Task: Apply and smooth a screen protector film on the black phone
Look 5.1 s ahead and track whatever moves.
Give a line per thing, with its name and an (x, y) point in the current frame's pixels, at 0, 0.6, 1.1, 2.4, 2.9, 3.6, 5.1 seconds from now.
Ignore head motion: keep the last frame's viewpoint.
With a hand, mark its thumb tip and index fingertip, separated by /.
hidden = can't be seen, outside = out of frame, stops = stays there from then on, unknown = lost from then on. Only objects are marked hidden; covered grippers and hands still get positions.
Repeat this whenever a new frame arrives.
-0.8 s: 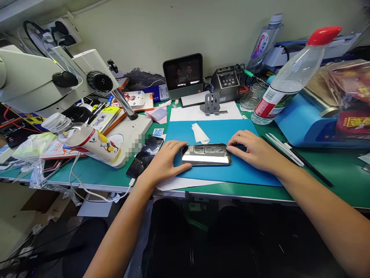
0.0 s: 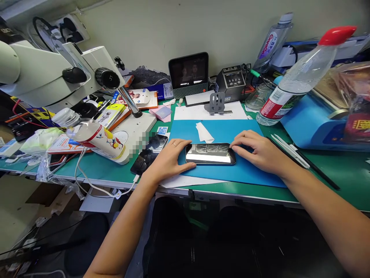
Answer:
white cleaning wipe: (205, 133) (205, 133) (205, 133) (211, 132) (218, 132) (198, 152) (192, 147)
left hand: (195, 163)/(194, 143) (195, 163)/(193, 142) (195, 164)/(191, 136) (206, 138)/(207, 133) (216, 130)/(216, 130) (196, 146)/(196, 148) (198, 144)/(188, 143)
right hand: (233, 147)/(230, 149) (224, 150)/(227, 155) (198, 149)/(203, 155) (221, 129)/(215, 129) (223, 122)/(221, 127) (224, 120)/(223, 113) (221, 127)/(220, 123)

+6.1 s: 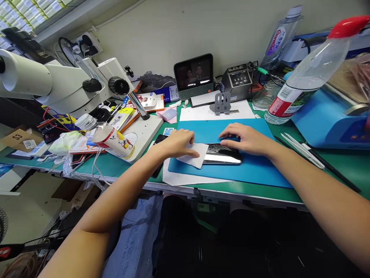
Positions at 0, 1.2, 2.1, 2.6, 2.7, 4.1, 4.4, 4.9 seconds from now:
white cleaning wipe: (195, 154) (236, 161) (221, 157) (219, 156) (232, 159) (213, 159) (196, 159) (191, 159)
left hand: (198, 154)/(191, 146) (240, 159)/(227, 156) (229, 157)/(217, 155) (226, 156)/(216, 153) (234, 157)/(226, 155) (218, 158)/(208, 155) (200, 158)/(189, 155) (191, 158)/(180, 156)
right hand: (220, 143)/(219, 141) (231, 127)/(218, 133) (236, 123)/(219, 131) (234, 125)/(218, 132) (235, 125)/(219, 132) (237, 126)/(219, 133) (237, 126)/(219, 133) (225, 136)/(218, 135)

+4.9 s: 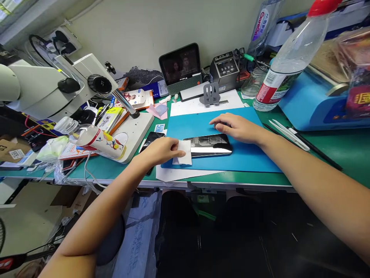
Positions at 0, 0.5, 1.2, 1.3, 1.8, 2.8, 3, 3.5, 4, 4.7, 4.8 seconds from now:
white cleaning wipe: (182, 153) (198, 156) (222, 152) (216, 152) (217, 142) (230, 134) (212, 139) (210, 136) (228, 131) (198, 150) (192, 150)
left hand: (183, 152)/(171, 152) (202, 154)/(192, 154) (225, 152)/(211, 155) (219, 152)/(205, 156) (215, 136)/(206, 141) (226, 141)/(225, 141) (206, 142)/(206, 142) (205, 141)/(205, 142) (223, 139)/(222, 139) (192, 144)/(191, 150) (189, 146)/(189, 152)
right hand: (214, 127)/(208, 127) (216, 121)/(208, 126) (218, 123)/(208, 127) (218, 123)/(208, 127) (219, 120)/(208, 126) (227, 113)/(210, 125) (225, 114)/(210, 125) (225, 111)/(210, 124) (225, 112)/(211, 124) (214, 152)/(207, 133) (215, 157)/(205, 134)

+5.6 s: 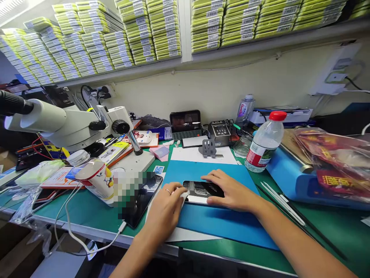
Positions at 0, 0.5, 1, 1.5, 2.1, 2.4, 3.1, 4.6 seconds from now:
white cleaning wipe: (182, 198) (178, 193) (186, 187) (208, 189) (185, 194) (202, 194) (205, 192) (176, 186)
left hand: (179, 196)/(187, 191) (193, 222)/(194, 200) (206, 207)/(200, 187) (257, 231)/(233, 191) (211, 217)/(201, 193) (232, 220)/(225, 199) (225, 216)/(226, 201) (189, 202)/(185, 184)
right hand: (206, 203)/(199, 180) (210, 187)/(200, 178) (212, 183)/(200, 178) (220, 178)/(203, 174) (222, 177)/(202, 174) (223, 175)/(202, 174) (222, 174)/(202, 173) (217, 209)/(210, 185)

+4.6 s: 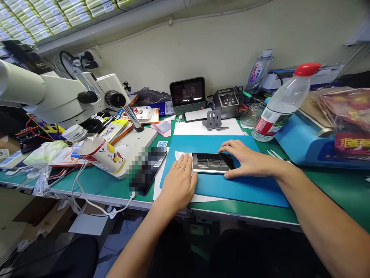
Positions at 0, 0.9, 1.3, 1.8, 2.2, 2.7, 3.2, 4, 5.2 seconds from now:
white cleaning wipe: (183, 158) (185, 155) (208, 155) (184, 157) (177, 155) (202, 156) (204, 159) (190, 156) (191, 155)
left hand: (197, 171)/(192, 156) (205, 170)/(195, 153) (247, 183)/(223, 154) (208, 172)/(195, 155) (202, 172)/(188, 153) (246, 188)/(214, 154) (244, 187)/(216, 157) (227, 178)/(202, 152) (227, 173)/(203, 152)
right hand: (224, 176)/(217, 156) (216, 173)/(209, 148) (218, 170)/(211, 143) (212, 171)/(210, 142) (211, 169)/(211, 137) (214, 168)/(211, 138) (215, 168)/(210, 140) (212, 171)/(210, 138) (213, 170)/(209, 139)

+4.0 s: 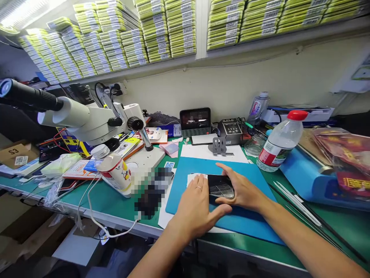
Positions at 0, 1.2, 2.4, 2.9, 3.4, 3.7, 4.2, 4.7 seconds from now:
black phone with screen protector: (213, 186) (214, 186) (215, 175) (217, 174) (215, 176) (214, 177) stops
white cleaning wipe: (195, 180) (196, 179) (188, 160) hidden hidden hidden hidden hidden
left hand: (232, 207)/(206, 177) (232, 202)/(208, 176) (203, 165)/(198, 169) (207, 165)/(206, 168) (204, 163)/(206, 169) (204, 162)/(206, 168) (209, 162)/(210, 169) (203, 164)/(207, 172)
right hand: (216, 197)/(215, 164) (217, 196)/(214, 165) (222, 188)/(217, 165) (221, 186)/(217, 165) (221, 187)/(216, 166) (218, 187)/(214, 166) (215, 188)/(212, 167) (214, 189)/(213, 169)

